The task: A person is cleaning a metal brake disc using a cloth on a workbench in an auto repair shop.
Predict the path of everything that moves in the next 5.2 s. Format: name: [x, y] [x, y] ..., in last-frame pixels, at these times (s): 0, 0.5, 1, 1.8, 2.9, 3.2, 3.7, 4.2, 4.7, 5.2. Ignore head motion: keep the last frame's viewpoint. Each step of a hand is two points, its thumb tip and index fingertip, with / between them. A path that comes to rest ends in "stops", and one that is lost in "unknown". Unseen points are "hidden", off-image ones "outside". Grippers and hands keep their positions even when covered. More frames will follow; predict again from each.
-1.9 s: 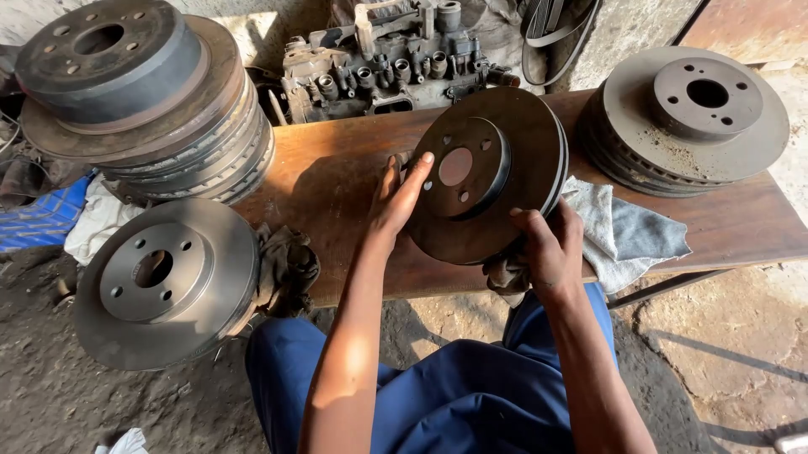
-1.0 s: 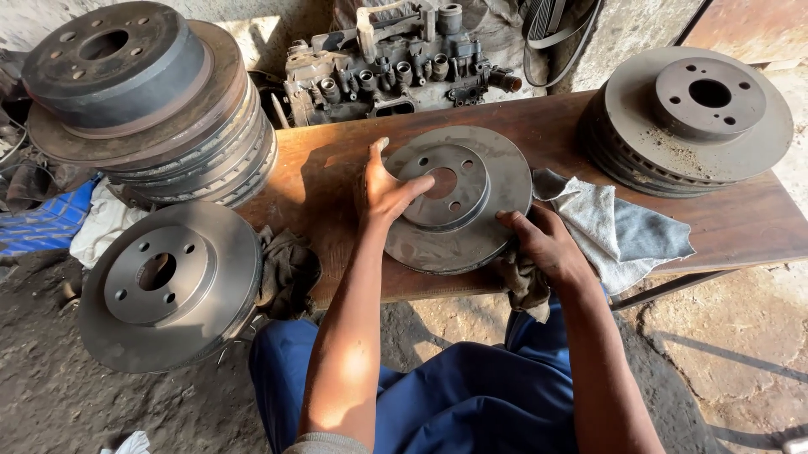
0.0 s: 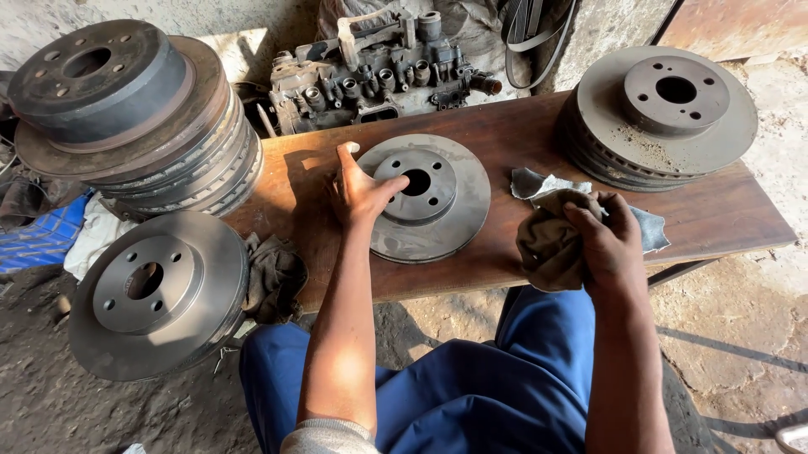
olive-brown cleaning cloth: [553, 245] [554, 196] [500, 199] [492, 163] [485, 203] [488, 185] [481, 170] [479, 219] [502, 208] [481, 195]
left hand: [403, 178]/[358, 147] [389, 175]/[344, 161] [394, 179]/[348, 155] stops
right hand: [571, 205]/[582, 200] [548, 187]/[553, 170] [457, 227]/[451, 200] [451, 198]/[440, 159] [447, 258]/[438, 218] [459, 215]/[449, 186] [456, 197]/[447, 168] [457, 254]/[439, 230] [506, 185]/[522, 156] [468, 187]/[472, 168]

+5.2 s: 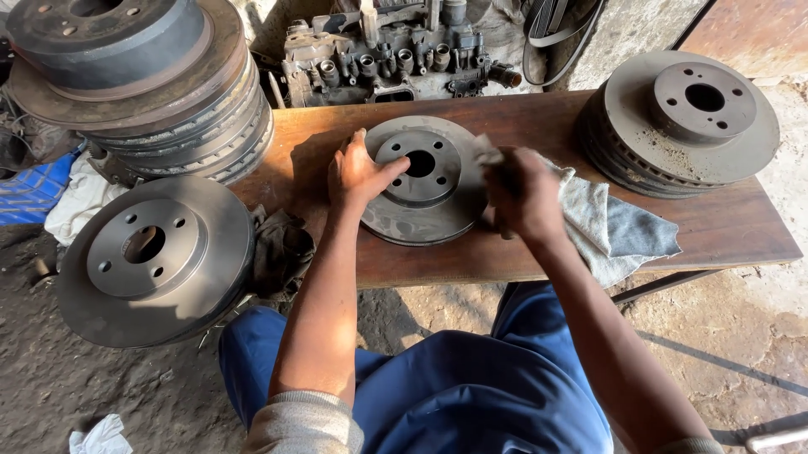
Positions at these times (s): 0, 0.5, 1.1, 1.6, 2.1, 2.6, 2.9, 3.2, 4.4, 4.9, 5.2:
grey metal brake disc: [422, 177] [420, 177] [409, 173] [424, 173] [426, 173] [425, 173] [425, 172] [425, 173] [424, 173] [414, 172] [387, 173]
olive-brown cleaning cloth: [501, 187] [483, 166] [457, 142] [470, 144] [479, 149] [485, 174] [481, 187] [486, 173] [467, 202] [449, 212] [442, 180]
left hand: [412, 162]/[364, 135] [405, 162]/[358, 135] [391, 158]/[323, 133] [409, 162]/[363, 140] [415, 157]/[378, 130] [413, 155]/[375, 131] [414, 155]/[377, 130] [415, 154]/[377, 130] [410, 155]/[369, 120] [399, 157]/[355, 132] [373, 164]/[323, 155]
right hand: [488, 177]/[494, 157] [471, 172]/[470, 159] [448, 149]/[442, 134] [466, 148]/[460, 136] [474, 164]/[468, 153] [474, 200]/[471, 177] [479, 215]/[469, 191] [483, 194]/[477, 172] [462, 227]/[455, 199] [456, 238]/[439, 208] [447, 198]/[432, 175]

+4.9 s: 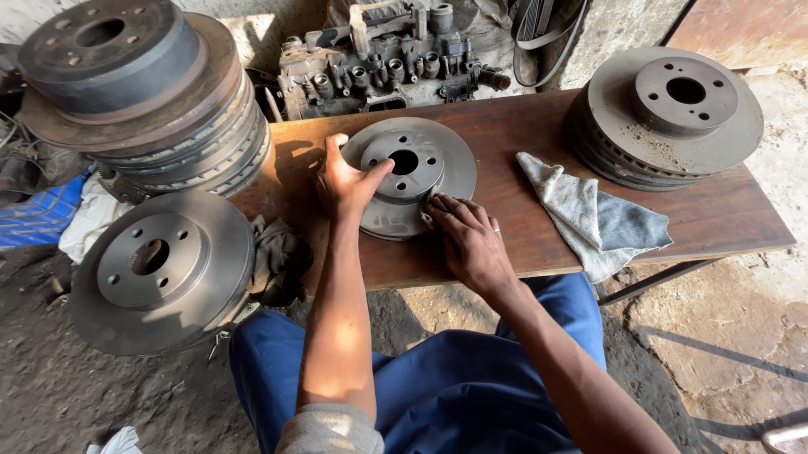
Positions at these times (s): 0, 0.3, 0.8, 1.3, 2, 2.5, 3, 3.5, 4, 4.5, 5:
grey metal brake disc: [405, 175] [378, 177] [389, 177] stops
olive-brown cleaning cloth: [439, 212] [432, 182] [438, 143] [440, 157] [425, 209] [465, 214] [456, 181] [470, 196] [470, 202] [464, 243] [447, 191]
left hand: [390, 162]/[347, 140] [365, 169]/[316, 164] [384, 173]/[343, 171] [378, 165]/[343, 145] [374, 168]/[339, 148] [375, 167]/[341, 148] [372, 167]/[338, 148] [377, 162]/[338, 141] stops
right hand: [447, 237]/[429, 209] [437, 199]/[422, 177] [437, 163]/[426, 143] [438, 181]/[430, 161] [421, 232]/[417, 203] [448, 189]/[458, 202] [461, 161]/[463, 157] [434, 178]/[427, 153] [443, 191]/[431, 162] [427, 245]/[407, 220] [450, 186]/[453, 165]

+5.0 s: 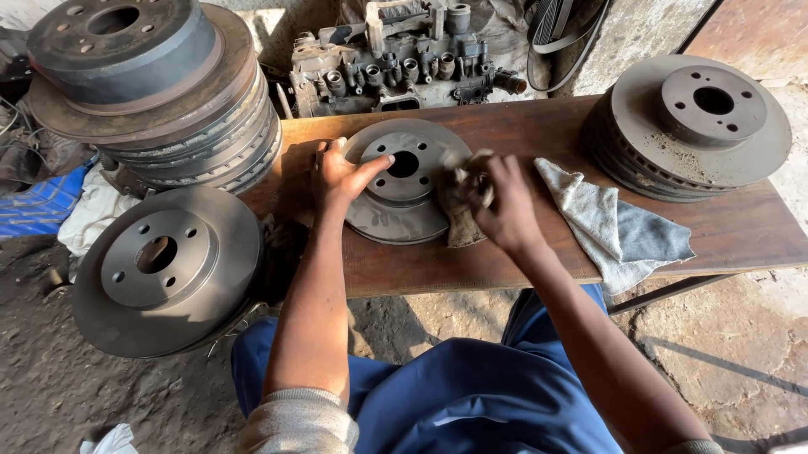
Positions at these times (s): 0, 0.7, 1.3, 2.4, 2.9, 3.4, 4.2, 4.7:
olive-brown cleaning cloth: [463, 197] [471, 147] [452, 135] [464, 220] [475, 191] [466, 143] [469, 157] [463, 202]
left hand: [393, 162]/[348, 139] [387, 159]/[349, 141] [391, 161]/[354, 142] [388, 162]/[353, 131] [380, 158]/[333, 141] [392, 169]/[350, 177] [385, 160]/[358, 142] [389, 157]/[351, 139]
right hand: [466, 192]/[470, 170] [451, 165]/[454, 145] [439, 148]/[417, 129] [440, 242]/[428, 209] [444, 199]/[449, 162] [438, 155]/[431, 127] [449, 178]/[441, 150] [444, 225]/[435, 193]

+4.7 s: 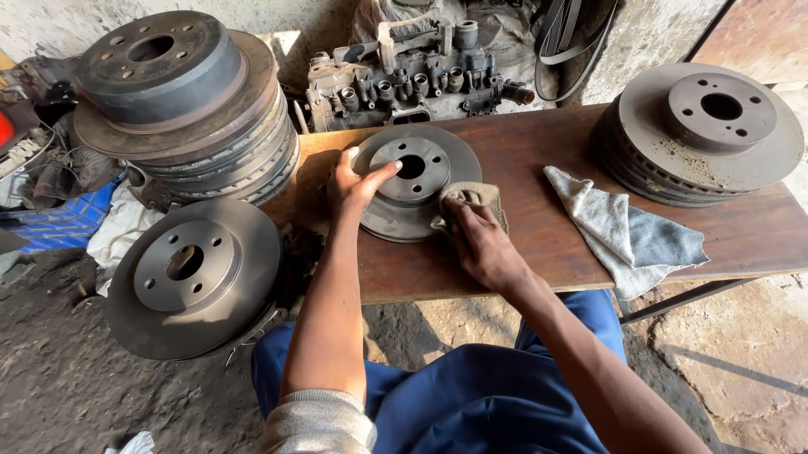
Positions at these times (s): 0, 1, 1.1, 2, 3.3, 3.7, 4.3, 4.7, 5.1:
olive-brown cleaning cloth: [472, 206] [480, 153] [476, 146] [484, 174] [475, 139] [474, 139] [484, 156] [484, 197] [484, 204]
left hand: [399, 165]/[362, 150] [399, 169]/[360, 154] [398, 169]/[360, 155] [403, 165]/[353, 146] [404, 168]/[344, 178] [408, 166]/[351, 164] [403, 165]/[355, 148] stops
right hand: [453, 228]/[444, 197] [453, 171]/[454, 151] [452, 164]/[450, 148] [460, 200]/[453, 171] [451, 158]/[438, 138] [457, 162]/[440, 138] [463, 182]/[452, 153] [454, 228]/[446, 196] [461, 230]/[450, 202]

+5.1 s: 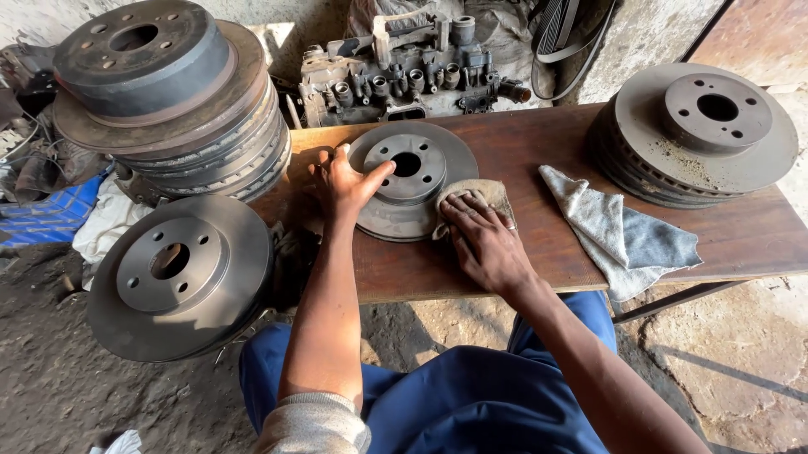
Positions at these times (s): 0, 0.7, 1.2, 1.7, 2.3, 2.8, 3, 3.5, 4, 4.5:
olive-brown cleaning cloth: [476, 207] [475, 147] [483, 172] [467, 209] [481, 225] [456, 248] [452, 253] [480, 189] [458, 183] [454, 155]
left hand: [396, 169]/[348, 148] [395, 174]/[350, 151] [394, 169]/[349, 152] [392, 168]/[351, 151] [394, 169]/[351, 151] [395, 169]/[352, 152] [395, 168]/[352, 154] [393, 169]/[350, 155] [396, 166]/[363, 148] [390, 168]/[346, 172]
right hand: [452, 233]/[441, 204] [451, 166]/[441, 143] [447, 191]/[446, 167] [421, 236]/[424, 206] [501, 230]/[497, 189] [461, 264]/[442, 244] [462, 266]/[449, 261] [470, 194]/[483, 165] [453, 185]/[449, 178] [452, 161]/[447, 155]

